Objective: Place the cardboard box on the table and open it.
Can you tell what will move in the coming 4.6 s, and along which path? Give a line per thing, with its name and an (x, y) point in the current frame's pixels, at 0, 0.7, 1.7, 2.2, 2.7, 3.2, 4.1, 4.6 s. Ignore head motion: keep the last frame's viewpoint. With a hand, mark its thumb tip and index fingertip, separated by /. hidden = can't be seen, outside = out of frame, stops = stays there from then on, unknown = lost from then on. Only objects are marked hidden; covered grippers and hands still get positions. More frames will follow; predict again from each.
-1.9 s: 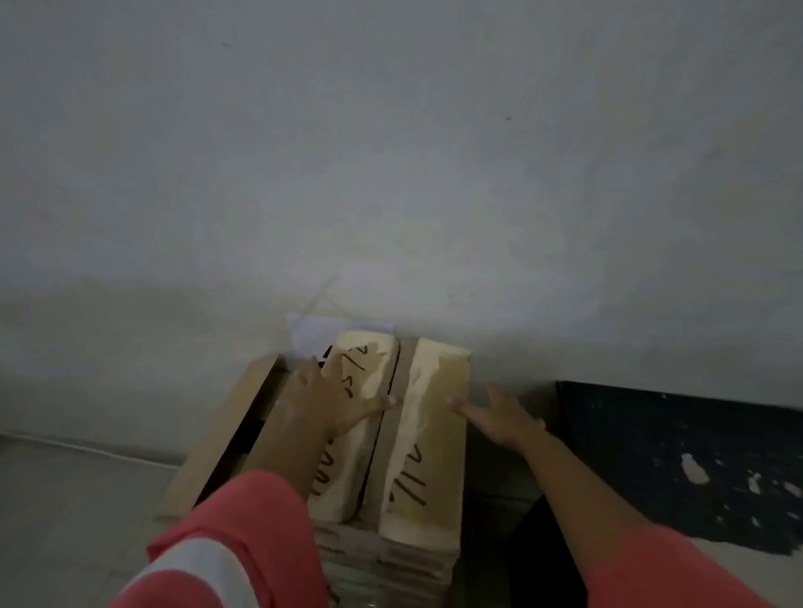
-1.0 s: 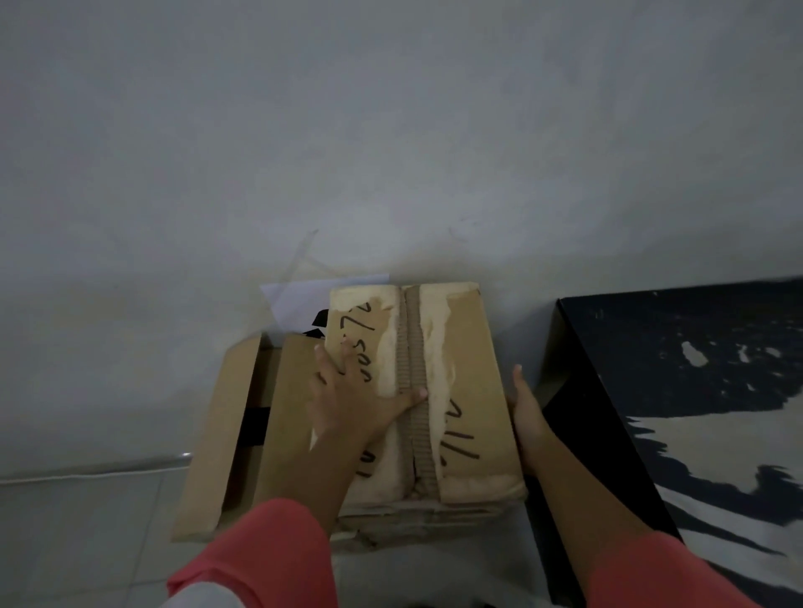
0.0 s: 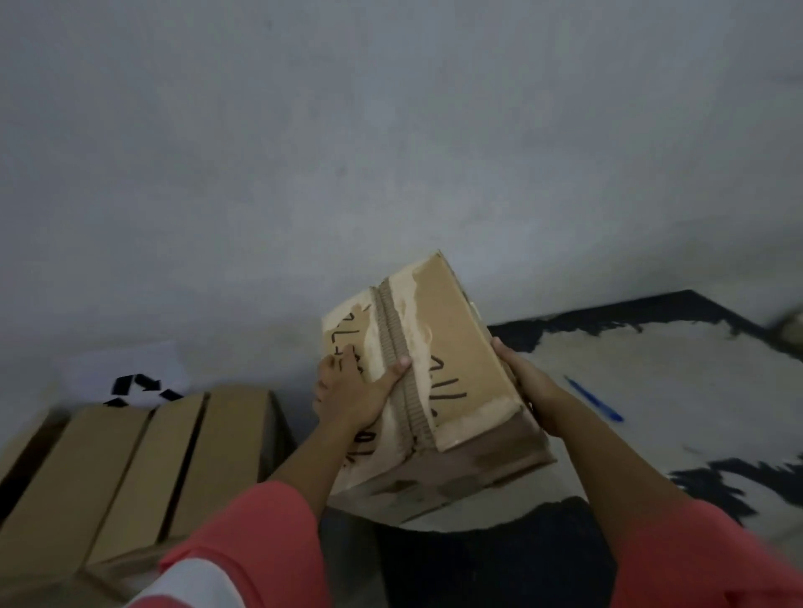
worn cardboard box with torn surface: (427, 395) (554, 349) (604, 333) (546, 346) (523, 370) (528, 368) (516, 363) (497, 372)
blue utility knife: (595, 400) (595, 400) (595, 400) (595, 400) (595, 400) (595, 400) (577, 343) (482, 314)
left hand: (410, 357)/(352, 343) (520, 331)/(473, 343) (537, 329)/(553, 331) (479, 393)/(492, 397) (445, 382)/(468, 392) (514, 357)/(490, 334) (500, 349)/(470, 334) (457, 339)/(437, 316)
right hand: (492, 337)/(473, 358) (582, 313)/(587, 308) (615, 293)/(585, 312) (530, 350)/(512, 321) (504, 404)/(487, 368) (549, 344)/(533, 347) (572, 352)/(573, 354) (466, 305)/(466, 313)

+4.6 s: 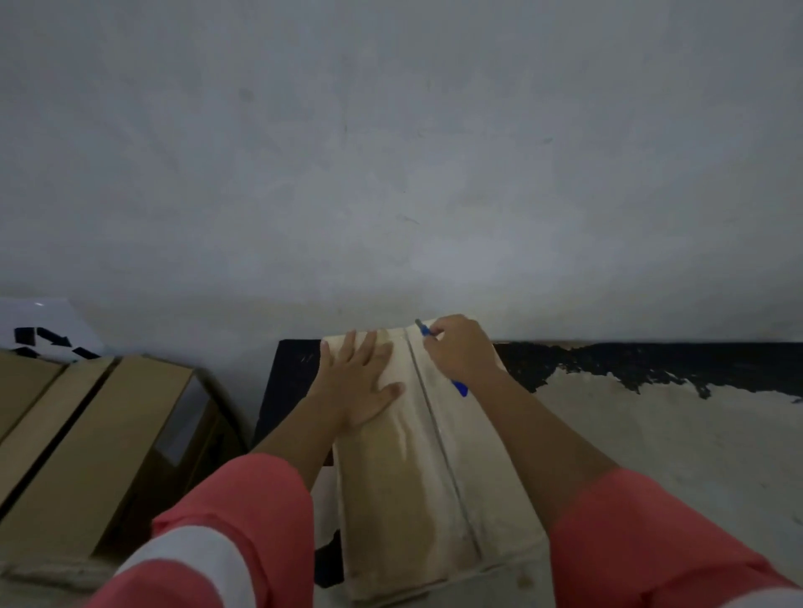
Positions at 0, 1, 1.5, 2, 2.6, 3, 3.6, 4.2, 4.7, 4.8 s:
worn cardboard box with torn surface: (433, 458) (425, 459) (430, 454) (437, 470) (447, 482) (447, 481) (453, 493) (454, 493) (445, 484) (444, 480)
blue utility knife: (442, 356) (429, 381) (482, 520) outside outside outside outside outside (536, 465) (496, 432)
left hand: (401, 381)/(389, 336) (402, 381)/(390, 338) (400, 381)/(383, 342) (447, 450)/(411, 406) (437, 560)/(429, 468) (439, 557)/(429, 470) (444, 564)/(475, 478) (441, 575)/(468, 486) (447, 476)/(374, 399) (459, 467)/(356, 401)
right hand: (429, 332)/(431, 341) (419, 360)/(427, 368) (457, 474)/(474, 493) outside outside/(488, 600) outside/(470, 590) (498, 605)/(487, 561) (550, 585)/(534, 545) (523, 448)/(529, 447) (484, 425)/(495, 421)

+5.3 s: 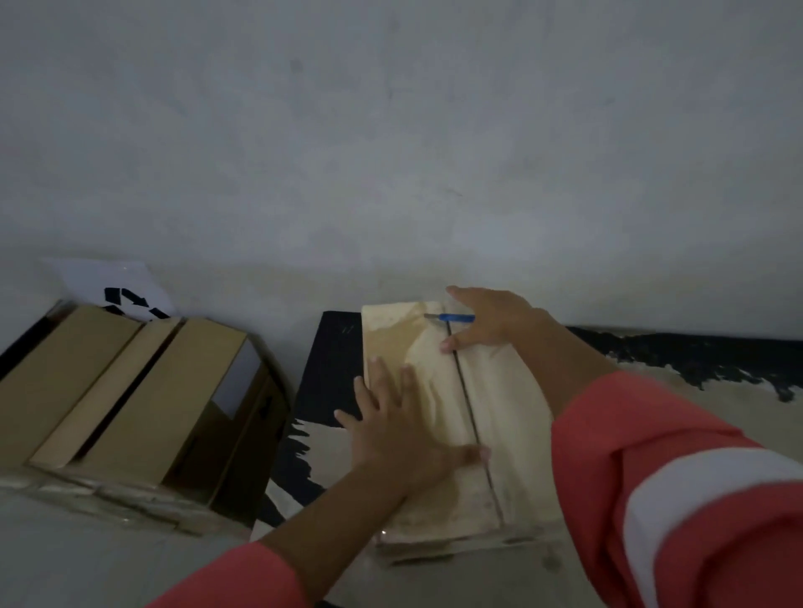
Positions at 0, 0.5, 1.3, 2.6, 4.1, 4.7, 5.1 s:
worn cardboard box with torn surface: (458, 424) (484, 429) (465, 408) (466, 414) (459, 405) (441, 400) (470, 411)
blue utility knife: (454, 318) (563, 348) (550, 451) (527, 510) (643, 536) stops
left hand: (488, 452)/(404, 361) (446, 428)/(439, 318) (454, 365)/(416, 312) (489, 471)/(507, 416) (463, 417)/(430, 360) (463, 426)/(433, 366) (477, 435)/(439, 363)
right hand: (439, 349)/(450, 285) (519, 365)/(585, 341) (528, 456)/(593, 430) (522, 499)/(533, 505) (598, 381)/(602, 386) (446, 390)/(472, 336) (524, 320)/(521, 327)

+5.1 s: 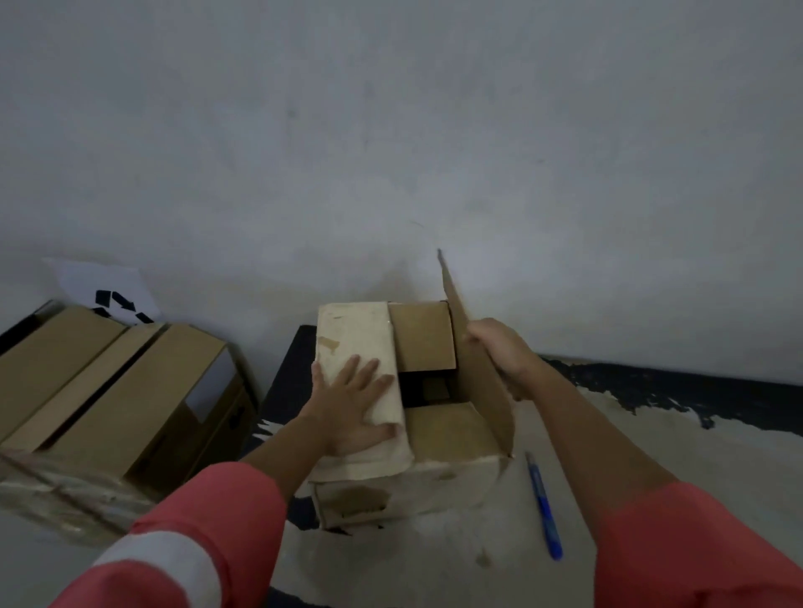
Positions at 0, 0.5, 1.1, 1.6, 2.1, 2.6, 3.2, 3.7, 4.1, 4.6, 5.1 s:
worn cardboard box with torn surface: (412, 407) (421, 407) (410, 405) (406, 397) (412, 399) (396, 425) (443, 432) (414, 422) (405, 437) (413, 432) (439, 433)
left hand: (412, 424)/(392, 369) (361, 354)/(347, 305) (305, 390)/(306, 372) (341, 358)/(365, 309) (375, 345)/(370, 313) (347, 255)/(329, 256) (444, 279)/(415, 294) (423, 308)/(395, 295) (406, 323)/(366, 306) (458, 395)/(407, 324) (444, 366)/(414, 290)
right hand: (460, 330)/(459, 337) (567, 373)/(574, 359) (465, 404)/(468, 382) (446, 379)/(453, 395) (477, 411)/(478, 388) (498, 460)/(515, 422) (545, 412)/(547, 355) (444, 397)/(459, 382) (453, 406)/(477, 386) (490, 401)/(480, 423) (549, 352)/(552, 336)

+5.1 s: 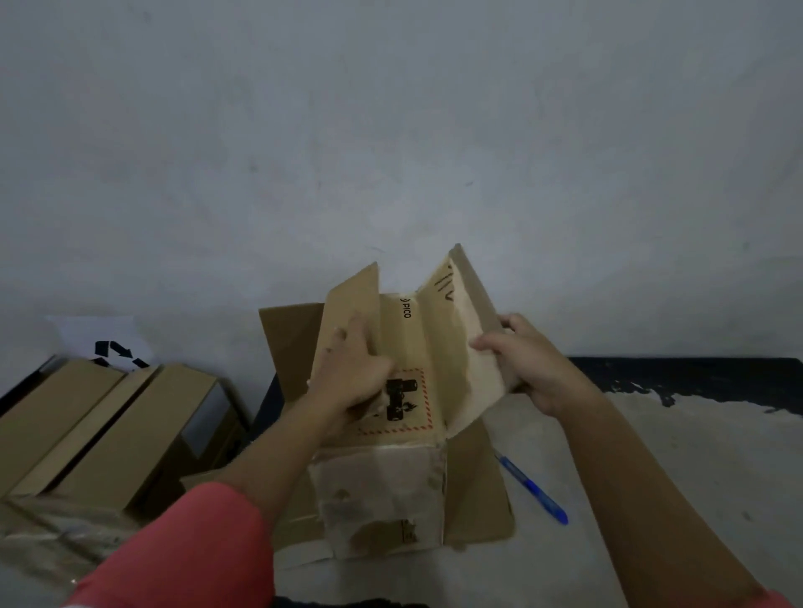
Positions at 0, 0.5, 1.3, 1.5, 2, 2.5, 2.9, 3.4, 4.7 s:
worn cardboard box with torn surface: (389, 420) (374, 423) (353, 406) (348, 410) (347, 402) (369, 423) (363, 419) (373, 461) (372, 470)
left hand: (391, 363)/(363, 302) (397, 326)/(384, 325) (312, 325)/(319, 304) (311, 323)/(313, 310) (325, 324)/(317, 312) (362, 329)/(343, 318) (337, 331)/(330, 314) (309, 411)/(310, 387) (319, 441)/(273, 438)
right hand: (468, 338)/(475, 326) (433, 333)/(417, 327) (349, 428)/(362, 390) (382, 402)/(367, 425) (404, 378)/(423, 357) (455, 342)/(458, 342) (455, 333)/(455, 337) (453, 408)/(465, 393) (453, 440)/(483, 443)

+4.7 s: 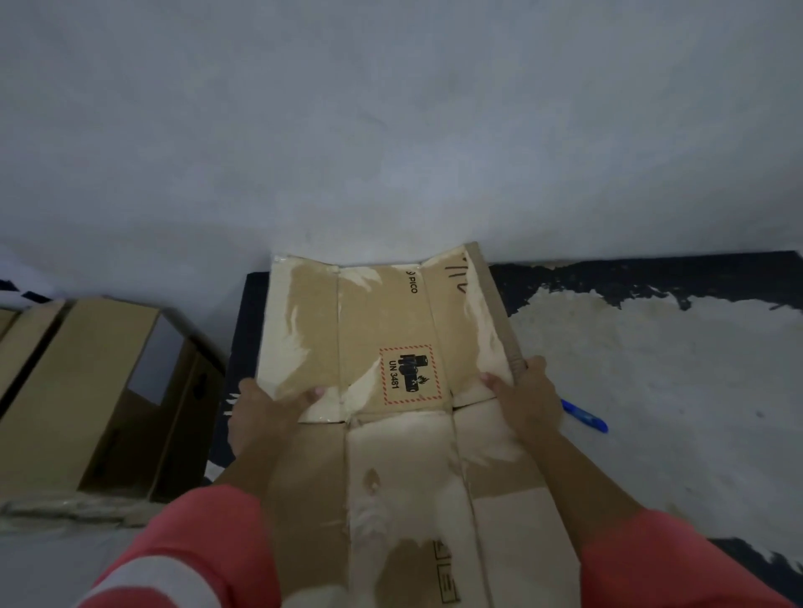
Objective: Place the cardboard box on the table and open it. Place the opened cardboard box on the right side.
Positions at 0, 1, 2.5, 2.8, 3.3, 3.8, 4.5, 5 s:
worn cardboard box with torn surface: (399, 420) (798, 449) outside outside outside outside hidden hidden
left hand: (323, 389)/(261, 389) (634, 370)/(583, 348) (724, 349)/(673, 334) (711, 357)/(679, 346) (719, 360)/(663, 335) (545, 421)/(470, 375) outside outside
right hand: (484, 373)/(518, 372) outside outside outside (802, 337)/(794, 325) (643, 351)/(628, 318) (201, 333)/(235, 300) (59, 349)/(119, 326)

